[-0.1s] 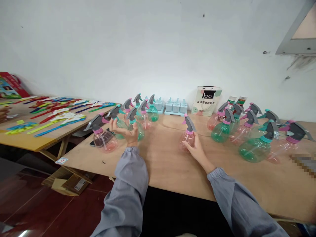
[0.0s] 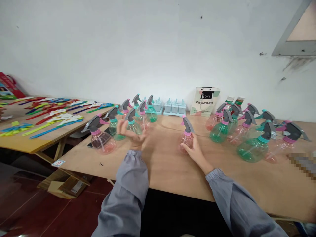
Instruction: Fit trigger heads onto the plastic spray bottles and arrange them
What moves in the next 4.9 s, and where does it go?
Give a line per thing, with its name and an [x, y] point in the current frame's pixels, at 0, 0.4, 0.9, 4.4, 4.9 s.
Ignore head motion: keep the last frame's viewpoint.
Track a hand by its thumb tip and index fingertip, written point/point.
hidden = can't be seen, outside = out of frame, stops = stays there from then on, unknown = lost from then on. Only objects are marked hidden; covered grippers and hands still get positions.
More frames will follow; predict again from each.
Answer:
pink spray bottle with pink collar: [187, 138] [180, 140] [171, 143] [122, 141] [122, 141]
green spray bottle with pink collar: [220, 130] [220, 130] [222, 129] [189, 135] [183, 140]
right hand: [181, 144]/[188, 132] [174, 154]/[180, 134] [214, 129]/[234, 125] [182, 143]/[193, 130] [175, 150]/[185, 133]

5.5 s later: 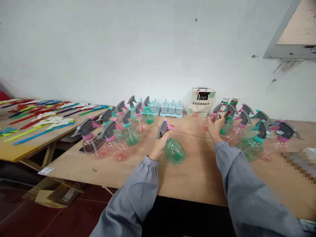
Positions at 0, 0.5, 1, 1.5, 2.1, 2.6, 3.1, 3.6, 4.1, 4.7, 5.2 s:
green spray bottle with pink collar: [172, 146] [171, 146] [167, 147] [165, 151] [165, 148] [163, 146] [160, 139] [161, 118] [163, 113] stops
pink spray bottle with pink collar: [211, 120] [199, 129] [188, 138] [188, 139] [187, 139] [187, 140] [187, 140] [187, 140] [186, 142] [186, 142] [172, 145]
left hand: [173, 130]/[171, 125] [167, 130]/[167, 123] [159, 132]/[160, 129] [161, 135]/[163, 133] [160, 132]/[162, 129] [160, 132]/[162, 132] [167, 141]/[155, 127] [165, 122]/[158, 119] [167, 117]/[160, 113] [192, 138]/[185, 123] [174, 134]/[173, 124]
right hand: [208, 119]/[219, 115] [194, 133]/[202, 125] [184, 147]/[189, 135] [184, 146]/[190, 135] [185, 146]/[190, 134] [185, 146]/[190, 135] [184, 146]/[190, 134] [184, 146]/[189, 135] [183, 148]/[188, 135] [180, 150]/[185, 135] [253, 143]/[273, 140]

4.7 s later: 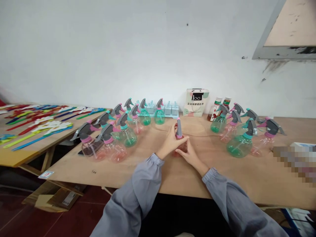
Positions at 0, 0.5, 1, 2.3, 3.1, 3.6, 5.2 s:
pink spray bottle with pink collar: [180, 141] [167, 143] [162, 153] [158, 150] [152, 137] [152, 127] [156, 120]
green spray bottle with teal collar: [241, 142] [241, 141] [213, 142] [184, 138] [183, 138] [183, 139] [164, 148]
left hand: [186, 137]/[179, 123] [168, 134]/[168, 124] [159, 138]/[161, 135] [153, 135]/[154, 131] [157, 129]/[150, 120] [156, 131]/[148, 122] [170, 138]/[172, 130]
right hand: [176, 149]/[180, 134] [242, 140]/[260, 136] [209, 144]/[221, 135] [182, 141]/[188, 131] [181, 143]/[186, 132] [181, 143]/[185, 133] unknown

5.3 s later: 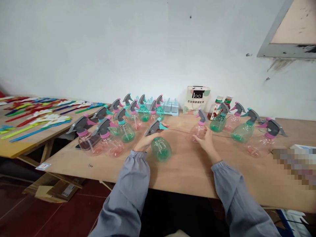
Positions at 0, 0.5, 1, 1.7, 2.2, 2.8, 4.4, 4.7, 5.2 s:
green spray bottle with teal collar: [160, 145] [158, 149] [158, 151] [160, 147] [160, 144] [144, 130] stops
pink spray bottle with pink collar: [199, 130] [182, 135] [182, 135] [182, 135] [182, 135] [182, 135] [168, 141] [168, 144] [166, 150]
green spray bottle with teal collar: [219, 120] [219, 120] [219, 120] [219, 120] [219, 120] [219, 120] [218, 119] [205, 126] [186, 136]
left hand: [163, 133]/[166, 126] [155, 133]/[158, 129] [156, 134]/[159, 131] [155, 131]/[157, 130] [155, 129]/[157, 130] [149, 122]/[142, 116] [164, 128]/[166, 126] [164, 132]/[168, 127] [160, 133]/[161, 133]
right hand: [194, 135]/[205, 125] [177, 144]/[184, 129] [177, 144]/[184, 129] [178, 144]/[184, 129] [178, 143]/[185, 129] [178, 144]/[185, 129] [212, 120]/[228, 118] [200, 128]/[211, 123] [184, 142]/[193, 132]

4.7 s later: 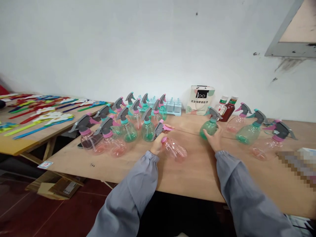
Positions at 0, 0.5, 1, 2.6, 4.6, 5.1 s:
pink spray bottle with pink collar: [172, 145] [170, 150] [168, 152] [147, 142] [136, 142] [136, 142]
green spray bottle with teal collar: [210, 126] [192, 137] [192, 137] [191, 137] [175, 140] [183, 147]
pink spray bottle with pink collar: [270, 144] [270, 144] [270, 144] [270, 144] [269, 141] [210, 136]
left hand: [168, 132]/[172, 127] [164, 133]/[164, 133] [165, 135]/[166, 134] [155, 129]/[156, 127] [178, 126]/[177, 122] [181, 128]/[180, 126]
right hand: [204, 129]/[215, 124] [188, 143]/[197, 132] [188, 143]/[197, 132] [187, 143]/[195, 132] [253, 140]/[287, 141] [204, 140]/[214, 131]

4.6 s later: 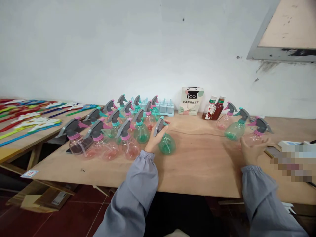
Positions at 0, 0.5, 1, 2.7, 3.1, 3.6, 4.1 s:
green spray bottle with teal collar: [165, 140] [172, 146] [173, 150] hidden [168, 133] [167, 119] [169, 114]
pink spray bottle with pink collar: [254, 137] [201, 135] [192, 135] stops
left hand: [169, 126]/[169, 123] [172, 128]/[172, 126] [172, 127]/[172, 132] unknown
right hand: [240, 136]/[269, 136] [196, 139]/[205, 130] [188, 138]/[196, 129] [188, 139]/[196, 129] [190, 139]/[201, 128] unknown

